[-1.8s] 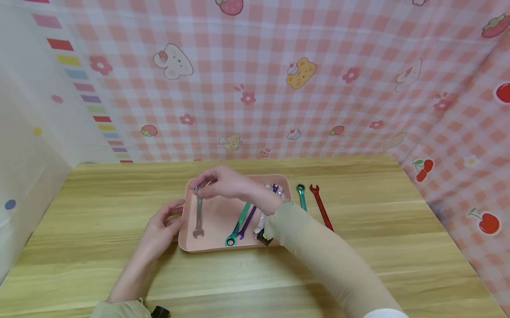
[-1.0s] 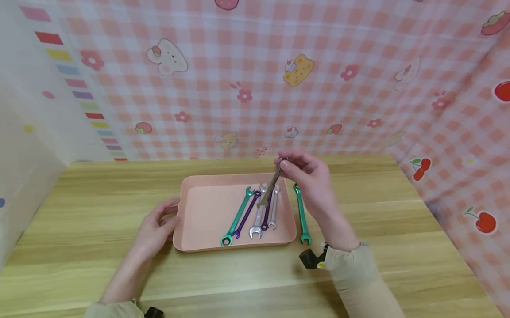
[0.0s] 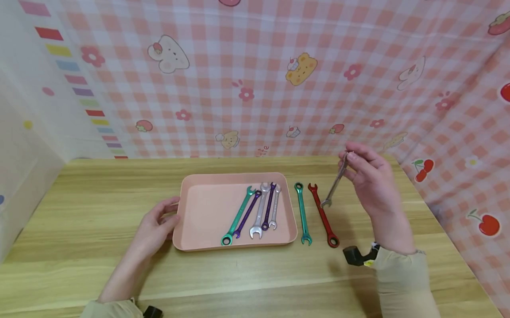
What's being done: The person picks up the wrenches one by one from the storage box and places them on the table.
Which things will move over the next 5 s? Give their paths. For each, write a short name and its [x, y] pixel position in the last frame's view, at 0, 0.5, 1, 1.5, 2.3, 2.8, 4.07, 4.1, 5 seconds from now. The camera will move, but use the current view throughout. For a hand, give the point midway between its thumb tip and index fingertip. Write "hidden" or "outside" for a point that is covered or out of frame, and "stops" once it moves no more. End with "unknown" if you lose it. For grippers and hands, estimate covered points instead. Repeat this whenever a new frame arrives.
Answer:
small silver wrench: [337, 181] [344, 188] [342, 201] [339, 207] [335, 213] stops
right hand: [341, 151] [346, 158] [333, 171] [326, 181] [321, 190] [320, 189] [318, 188] [318, 188] [310, 183]

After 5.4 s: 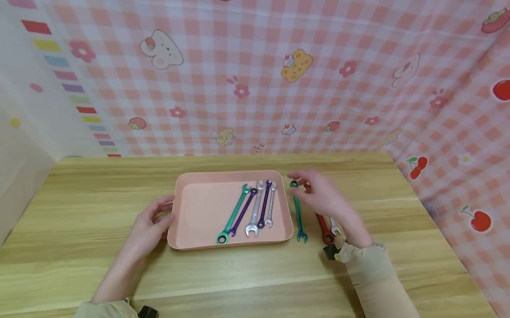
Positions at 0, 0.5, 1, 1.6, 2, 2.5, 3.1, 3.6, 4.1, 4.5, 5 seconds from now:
green ratchet wrench: [235, 214] [235, 214] [235, 214] [235, 214] [234, 214] [228, 213] [225, 214] [225, 214] [225, 214] [225, 215] [213, 212]
right hand: [286, 182] [262, 189] [249, 193] [237, 184] [235, 190] [223, 185] [224, 185] [221, 187] [218, 198] [220, 201] [216, 203]

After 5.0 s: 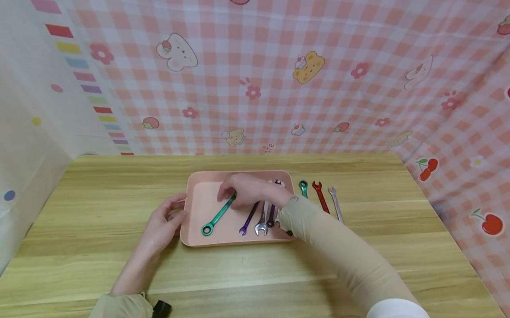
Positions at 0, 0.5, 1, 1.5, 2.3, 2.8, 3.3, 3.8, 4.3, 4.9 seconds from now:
green ratchet wrench: [223, 210] [224, 208] [225, 203] [239, 180] [308, 173] [354, 184] [358, 196] [355, 208] stops
right hand: [226, 202] [228, 204] [227, 202] [239, 183] [301, 170] [343, 181] [347, 190] [345, 203] stops

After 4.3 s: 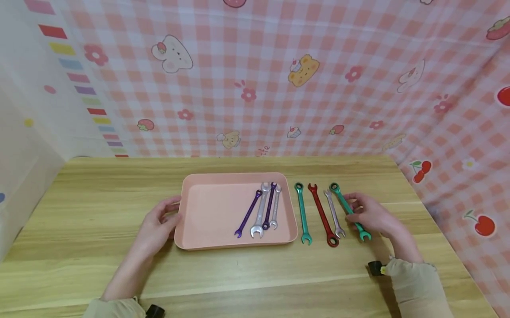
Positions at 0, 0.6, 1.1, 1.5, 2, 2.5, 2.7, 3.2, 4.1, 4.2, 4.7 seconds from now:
right hand: [339, 205] [338, 203] [337, 204] [336, 204] [325, 190] [296, 186] [285, 188] [256, 184] [249, 187] [247, 188] [233, 190]

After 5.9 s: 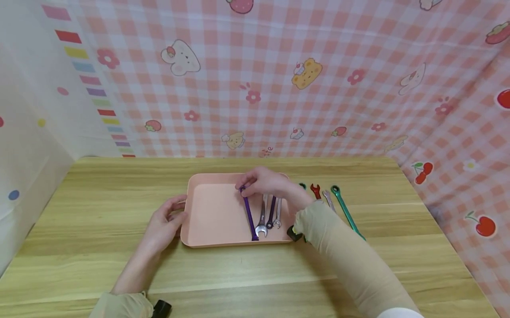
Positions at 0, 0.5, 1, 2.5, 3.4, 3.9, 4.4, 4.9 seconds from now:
purple wrench: [249, 213] [250, 206] [268, 188] [366, 194] [368, 213] [364, 215] [361, 216] [360, 217]
right hand: [239, 190] [244, 181] [269, 160] [363, 165] [355, 186] [349, 190] [345, 193] [345, 194]

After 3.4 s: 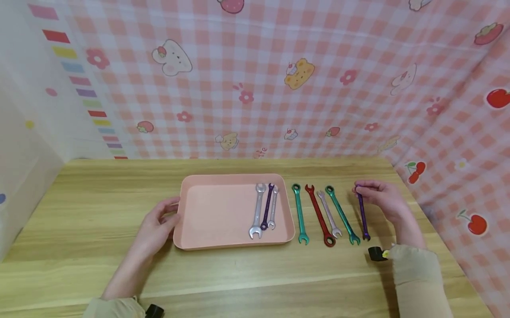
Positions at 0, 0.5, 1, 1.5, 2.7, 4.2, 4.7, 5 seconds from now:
purple wrench: [363, 213] [359, 215] [355, 216] stops
right hand: [349, 186] [344, 190] [340, 193] [340, 194] [316, 179] [263, 180] [250, 182] [246, 186]

